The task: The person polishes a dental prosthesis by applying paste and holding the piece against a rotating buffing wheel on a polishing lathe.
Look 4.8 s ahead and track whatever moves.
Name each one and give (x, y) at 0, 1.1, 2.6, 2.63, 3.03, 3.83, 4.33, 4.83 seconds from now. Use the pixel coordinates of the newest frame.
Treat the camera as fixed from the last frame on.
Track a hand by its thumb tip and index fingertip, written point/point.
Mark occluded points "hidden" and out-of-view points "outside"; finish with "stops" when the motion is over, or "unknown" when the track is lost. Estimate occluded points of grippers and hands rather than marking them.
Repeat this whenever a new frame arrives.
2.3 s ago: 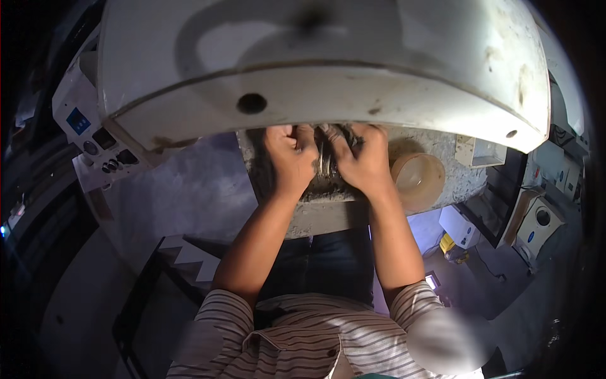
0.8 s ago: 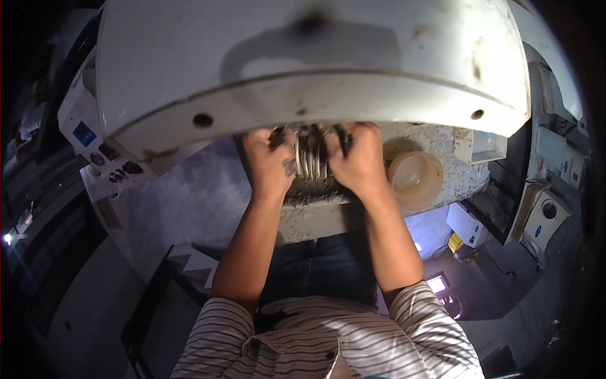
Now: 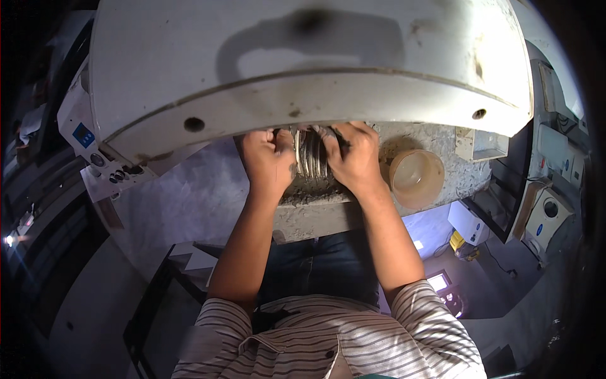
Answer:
pink denture with white teeth: (305, 127) (299, 131) (301, 114) (299, 119) (284, 135) (290, 137) hidden hidden
left hand: (283, 133)/(286, 121) (285, 142)/(282, 131) (281, 124)/(288, 114) (282, 126)/(290, 115) (259, 149)/(265, 134) (270, 144)/(279, 135) (281, 129)/(286, 122) (279, 132)/(284, 123)
right hand: (332, 137)/(329, 118) (328, 145)/(333, 125) (338, 130)/(330, 111) (337, 131)/(329, 112) (324, 130)/(324, 116) (334, 166)/(322, 138) (340, 138)/(337, 124) (337, 132)/(326, 116)

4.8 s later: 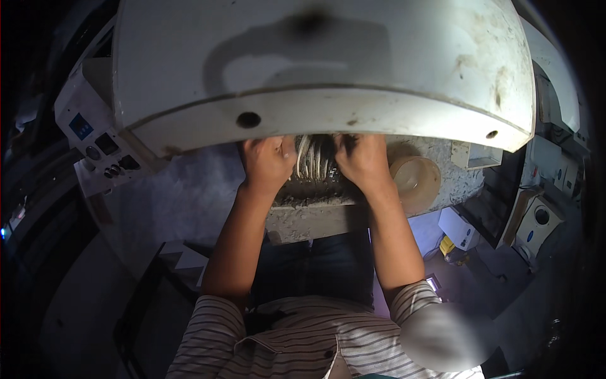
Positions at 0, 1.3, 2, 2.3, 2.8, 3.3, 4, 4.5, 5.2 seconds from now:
left hand: (281, 134)/(287, 125) (283, 128)/(287, 119) (283, 131)/(289, 123) (286, 134)/(286, 127) (286, 133)/(290, 129) (286, 130)/(285, 131) (286, 132)/(288, 130) (289, 132)/(286, 137) (280, 122)/(279, 118)

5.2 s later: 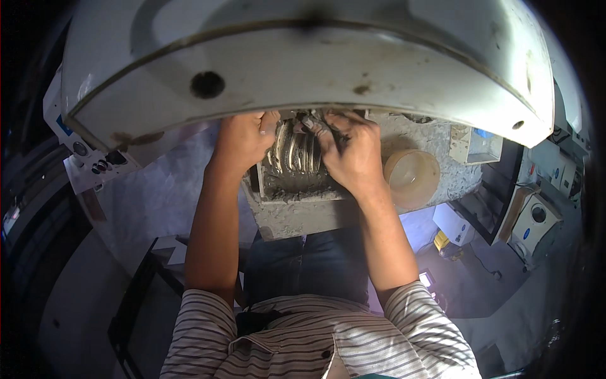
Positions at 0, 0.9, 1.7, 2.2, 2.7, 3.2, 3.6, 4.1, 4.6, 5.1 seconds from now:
pink denture with white teeth: (295, 114) (303, 104) (300, 107) (299, 106) (279, 125) (288, 123) (291, 123) stops
left hand: (273, 110)/(273, 106) (281, 111)/(282, 100) (274, 116)/(284, 106) (275, 116)/(281, 108) (249, 132)/(250, 122) (260, 131)/(263, 121) (280, 118)/(280, 117) (282, 117)/(283, 107) (278, 126)/(281, 119) (274, 119)/(276, 109)
right hand: (326, 130)/(325, 113) (336, 126)/(330, 102) (336, 122)/(325, 99) (337, 123)/(328, 100) (300, 128)/(305, 113) (325, 185)/(310, 166) (334, 129)/(327, 107) (339, 125)/(332, 110) (336, 152)/(338, 113) (336, 128)/(328, 113)

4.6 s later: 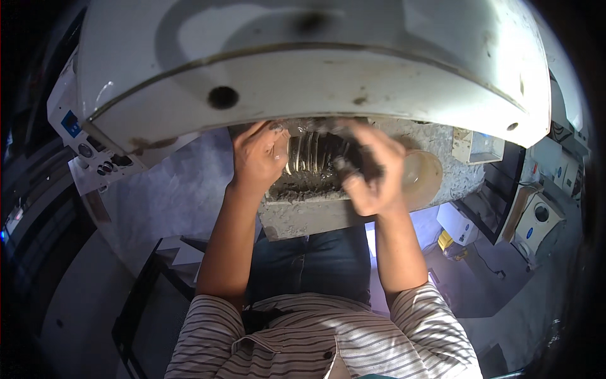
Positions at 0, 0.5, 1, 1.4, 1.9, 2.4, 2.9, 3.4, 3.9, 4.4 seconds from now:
pink denture with white teeth: (298, 124) (296, 124) (294, 125) (293, 125) (295, 135) (300, 123) (304, 113) (308, 103) (308, 113) (308, 118)
left hand: (281, 128)/(284, 121) (277, 121)/(279, 110) (285, 119)/(280, 121) (264, 134)/(266, 128) (261, 141)/(263, 132) (276, 137)/(280, 134) (283, 125)/(285, 117) (281, 111)/(278, 113) (286, 119)/(289, 112) (286, 117)/(284, 119)
right hand: (338, 153)/(340, 114) (338, 129)/(330, 114) (342, 125)/(333, 105) (325, 131)/(324, 114) (294, 201)/(283, 178) (331, 152)/(326, 129) (342, 132)/(337, 118) (340, 124)/(333, 101) (344, 126)/(339, 106) (344, 123)/(336, 108)

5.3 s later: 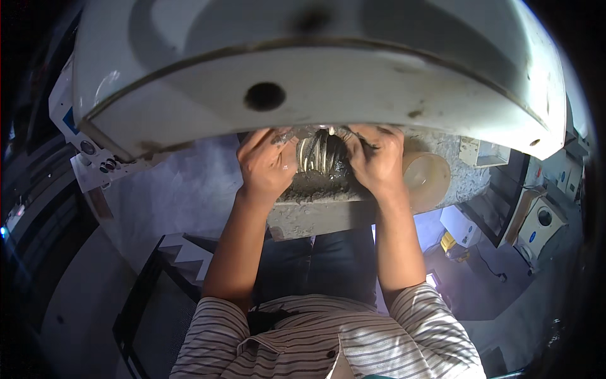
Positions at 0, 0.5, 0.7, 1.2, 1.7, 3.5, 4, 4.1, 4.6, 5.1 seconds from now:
pink denture with white teeth: (317, 129) (319, 119) (320, 115) (316, 120) hidden (323, 112) (321, 107) (314, 113) (313, 112) (314, 118)
left hand: (287, 128)/(291, 122) (290, 118)/(294, 112) (291, 119)/(293, 114) (287, 121)/(291, 114) (287, 117)/(286, 115) (295, 120)/(297, 122) (292, 120)/(301, 110) (288, 120)/(296, 112) (293, 128)/(292, 120) (291, 121)/(295, 107)
right hand: (353, 138)/(344, 120) (352, 129)/(343, 106) (350, 130)/(343, 107) (337, 140)/(339, 112) (348, 130)/(342, 109) (353, 126)/(350, 107) (357, 125)/(353, 107) (353, 125)/(348, 107) (349, 128)/(344, 107) (342, 128)/(341, 109)

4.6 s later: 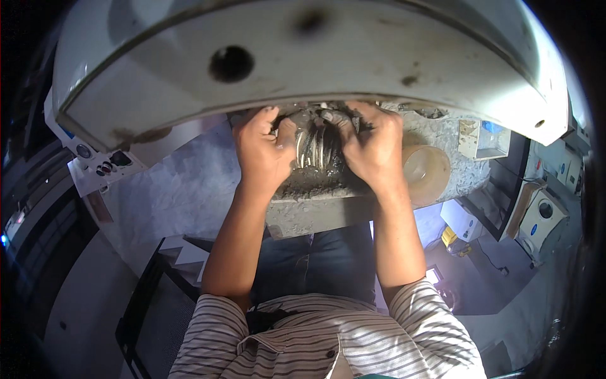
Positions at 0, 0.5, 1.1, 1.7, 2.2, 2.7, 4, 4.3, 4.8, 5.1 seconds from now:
pink denture with white teeth: (311, 106) (311, 112) (290, 137) (293, 139) hidden hidden hidden hidden hidden hidden
left hand: (290, 123)/(289, 114) (289, 116)/(293, 101) (256, 149)/(258, 134) (261, 147)/(264, 132) (297, 124)/(301, 107) (294, 118)/(295, 118) (297, 128)/(303, 118) (302, 125)/(308, 115) (293, 132)/(295, 120) (245, 137)/(239, 130)
right hand: (348, 122)/(342, 100) (341, 122)/(339, 102) (310, 139)/(318, 122) (324, 197)/(323, 174) (343, 130)/(341, 113) (341, 120)/(339, 109) (350, 134)/(347, 118) (350, 130)/(349, 119) (347, 131)/(344, 118) (317, 118)/(317, 106)

